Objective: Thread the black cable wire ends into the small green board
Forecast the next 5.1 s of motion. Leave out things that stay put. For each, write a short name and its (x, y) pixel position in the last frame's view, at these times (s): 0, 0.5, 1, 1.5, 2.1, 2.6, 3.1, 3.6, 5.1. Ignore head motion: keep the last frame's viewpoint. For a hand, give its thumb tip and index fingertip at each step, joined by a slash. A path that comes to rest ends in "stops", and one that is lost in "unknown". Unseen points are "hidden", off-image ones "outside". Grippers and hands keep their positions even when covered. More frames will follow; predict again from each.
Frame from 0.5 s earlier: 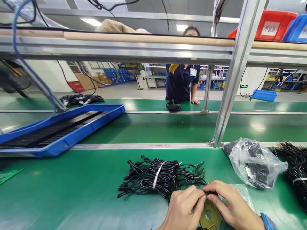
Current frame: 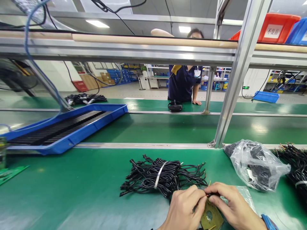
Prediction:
left hand: (201, 195)/(204, 203) (202, 198)/(206, 201) (197, 193)/(200, 199) (197, 193)/(199, 201) (197, 192)/(198, 203) (198, 193)/(200, 199) (198, 192)/(199, 204) (197, 193)/(198, 206) (199, 193)/(200, 204)
right hand: (210, 197)/(204, 199) (209, 197)/(205, 196) (208, 197)/(206, 198) (205, 198)/(202, 201) (206, 198)/(204, 201) (207, 196)/(205, 196) (207, 199)/(206, 202) (205, 199)/(205, 206) (206, 197)/(203, 198)

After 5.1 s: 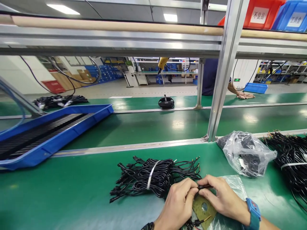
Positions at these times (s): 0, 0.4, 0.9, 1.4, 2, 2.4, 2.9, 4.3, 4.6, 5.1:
left hand: (193, 188)/(194, 198) (191, 190)/(192, 200) (193, 188)/(192, 201) (193, 188)/(192, 199) (191, 188)/(192, 199) (191, 188)/(191, 199) (191, 186)/(191, 194) (192, 195)/(196, 198) (189, 195)/(193, 200) (194, 200)/(197, 205)
right hand: (200, 191)/(197, 192) (200, 194)/(199, 196) (200, 194)/(199, 198) (199, 193)/(196, 196) (199, 195)/(197, 197) (198, 194)/(195, 196) (236, 157)/(240, 168) (241, 157)/(233, 154) (239, 156)/(235, 153) (239, 157)/(241, 160)

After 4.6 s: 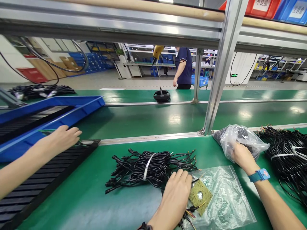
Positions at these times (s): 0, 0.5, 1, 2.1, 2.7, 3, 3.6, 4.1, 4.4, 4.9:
black cables with stripped wire ends: (188, 212) (187, 211) (188, 211) (189, 209) (189, 209) (189, 209) (193, 194) (192, 207) stops
small black rubber grommet: hidden hidden (227, 148) hidden hidden hidden (203, 167) (200, 173) (199, 174) (195, 177)
left hand: (185, 184)/(189, 189) (189, 189)/(192, 193) (187, 188)/(187, 197) (187, 186)/(188, 192) (186, 186)/(188, 193) (186, 187)/(189, 193) (206, 200)/(203, 189) (193, 180)/(195, 186) (192, 180)/(194, 185) (193, 183)/(195, 178)
right hand: (233, 149)/(230, 145) (233, 149)/(235, 152) (224, 150)/(224, 151) (201, 181)/(200, 185) (202, 178)/(201, 182) (200, 185)/(199, 189) (201, 169)/(201, 170) (200, 170)/(199, 175) (200, 173)/(198, 177) (195, 178)/(195, 177)

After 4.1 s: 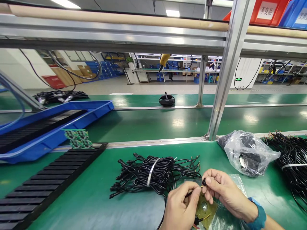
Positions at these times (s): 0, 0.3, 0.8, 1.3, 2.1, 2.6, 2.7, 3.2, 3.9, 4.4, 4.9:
black cables with stripped wire ends: (196, 219) (196, 220) (197, 220) (194, 222) stops
small black rubber grommet: (205, 182) (204, 183) (199, 185) (199, 188) (200, 188) (199, 191) (200, 189) (198, 192) (199, 190) (200, 190) (198, 192)
left hand: (197, 189)/(200, 196) (196, 189)/(198, 195) (198, 192)/(200, 186) (192, 187)/(194, 197) (196, 186)/(196, 200) (196, 190)/(193, 205) (196, 189)/(194, 204) (195, 190)/(190, 205) (194, 191)/(194, 204) (192, 191)/(192, 203) (191, 193)/(192, 205)
right hand: (205, 179)/(203, 184) (205, 182)/(202, 186) (200, 187)/(200, 186) (201, 190)/(201, 192) (205, 190)/(204, 192) (203, 194)/(203, 197) (204, 194)/(204, 195) (202, 196)/(201, 199) (204, 196)/(203, 196) (203, 195)/(201, 195) (202, 197)/(200, 199)

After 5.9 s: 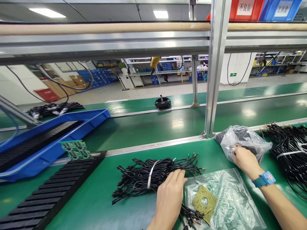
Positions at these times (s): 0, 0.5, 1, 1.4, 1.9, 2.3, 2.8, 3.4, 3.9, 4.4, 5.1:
black cables with stripped wire ends: (189, 215) (192, 218) (195, 217) (196, 216) (194, 218) (196, 216) (197, 216) (195, 216) (196, 216) (196, 218) (195, 222)
small black rubber grommet: hidden hidden (235, 143) (206, 177) (202, 192) (206, 182) (211, 170) (203, 179) (201, 185) (197, 186) (199, 187)
left hand: (182, 176)/(186, 173) (193, 187)/(196, 187) (195, 198)/(198, 202) (189, 198)/(194, 203) (191, 199)/(195, 200) (191, 196)/(195, 200) (193, 192)/(196, 196) (193, 190)/(198, 195) (194, 186)/(197, 193) (195, 190)/(198, 185) (193, 192)/(194, 196)
right hand: (235, 152)/(234, 152) (237, 152)/(235, 152) (233, 145)/(233, 143) (207, 180)/(204, 182) (203, 194)/(201, 198) (202, 187)/(202, 192) (207, 172)/(206, 175) (202, 182)/(198, 178) (201, 188)/(198, 187) (202, 185)/(200, 186) (202, 191)/(199, 192)

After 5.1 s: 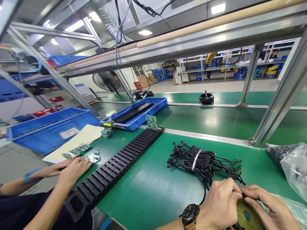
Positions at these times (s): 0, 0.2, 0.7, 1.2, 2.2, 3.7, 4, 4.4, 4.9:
black cables with stripped wire ends: (236, 226) (235, 226) (232, 226) (231, 222) (232, 222) hidden hidden hidden (232, 222)
left hand: (236, 195)/(237, 200) (236, 197)/(236, 200) (238, 191)/(239, 198) (235, 189)/(237, 201) (237, 190)/(236, 201) (204, 158)/(206, 164) unknown

